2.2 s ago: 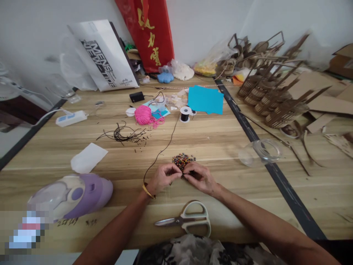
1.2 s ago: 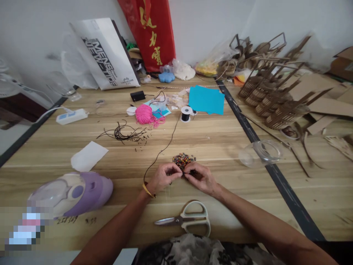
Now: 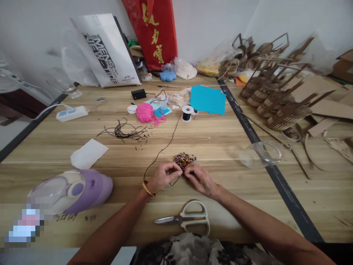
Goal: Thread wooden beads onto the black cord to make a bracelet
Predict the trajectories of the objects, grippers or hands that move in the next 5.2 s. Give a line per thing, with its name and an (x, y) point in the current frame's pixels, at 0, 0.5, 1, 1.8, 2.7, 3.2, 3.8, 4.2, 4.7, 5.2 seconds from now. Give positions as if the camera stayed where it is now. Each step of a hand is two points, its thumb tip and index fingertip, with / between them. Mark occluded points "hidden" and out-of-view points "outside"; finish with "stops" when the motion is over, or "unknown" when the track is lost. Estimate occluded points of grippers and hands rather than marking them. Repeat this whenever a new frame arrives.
left hand: (183, 172)/(181, 176) (184, 177)/(181, 177) (185, 182)/(181, 179) (185, 181)/(181, 179) (185, 180)/(182, 180) (187, 183)/(183, 183) (185, 182)/(183, 181) (186, 183)/(182, 182) (185, 181)/(183, 180) (184, 179)/(182, 179)
right hand: (188, 176)/(185, 177) (187, 181)/(184, 181) (187, 181)/(183, 181) (188, 181)/(184, 181) (187, 181)/(185, 177) (185, 183)/(187, 184) (185, 182)/(187, 185) (186, 181)/(187, 184) (199, 170)/(195, 171) (194, 180)/(194, 184)

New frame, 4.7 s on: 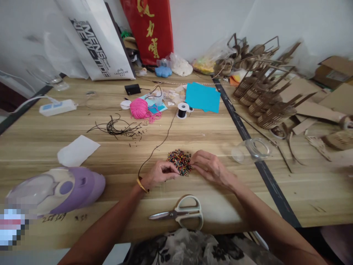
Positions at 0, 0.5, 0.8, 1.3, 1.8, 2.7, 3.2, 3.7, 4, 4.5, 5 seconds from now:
right hand: (193, 166)/(190, 167) (189, 176)/(189, 180) (188, 175)/(188, 177) (184, 173)/(182, 171) (184, 174)/(182, 173) stops

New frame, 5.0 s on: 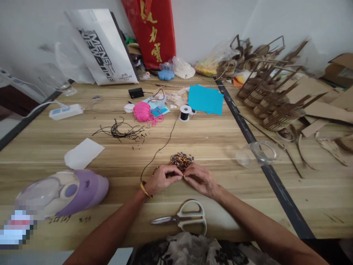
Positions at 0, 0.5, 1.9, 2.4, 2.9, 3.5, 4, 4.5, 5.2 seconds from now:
right hand: (186, 180)/(184, 178) (186, 180)/(184, 178) (186, 180)/(184, 178) (186, 181)/(184, 179) (186, 180)/(185, 180) (187, 181)/(185, 182) (187, 183)/(184, 183) (186, 184)/(184, 184) (194, 172)/(192, 171)

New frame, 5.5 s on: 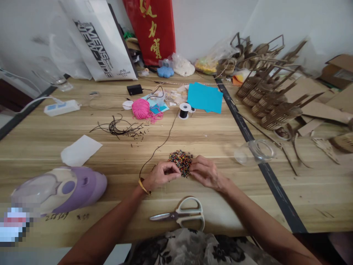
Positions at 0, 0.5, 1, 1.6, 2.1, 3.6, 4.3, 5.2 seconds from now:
right hand: (191, 174)/(189, 173) (186, 180)/(188, 180) stops

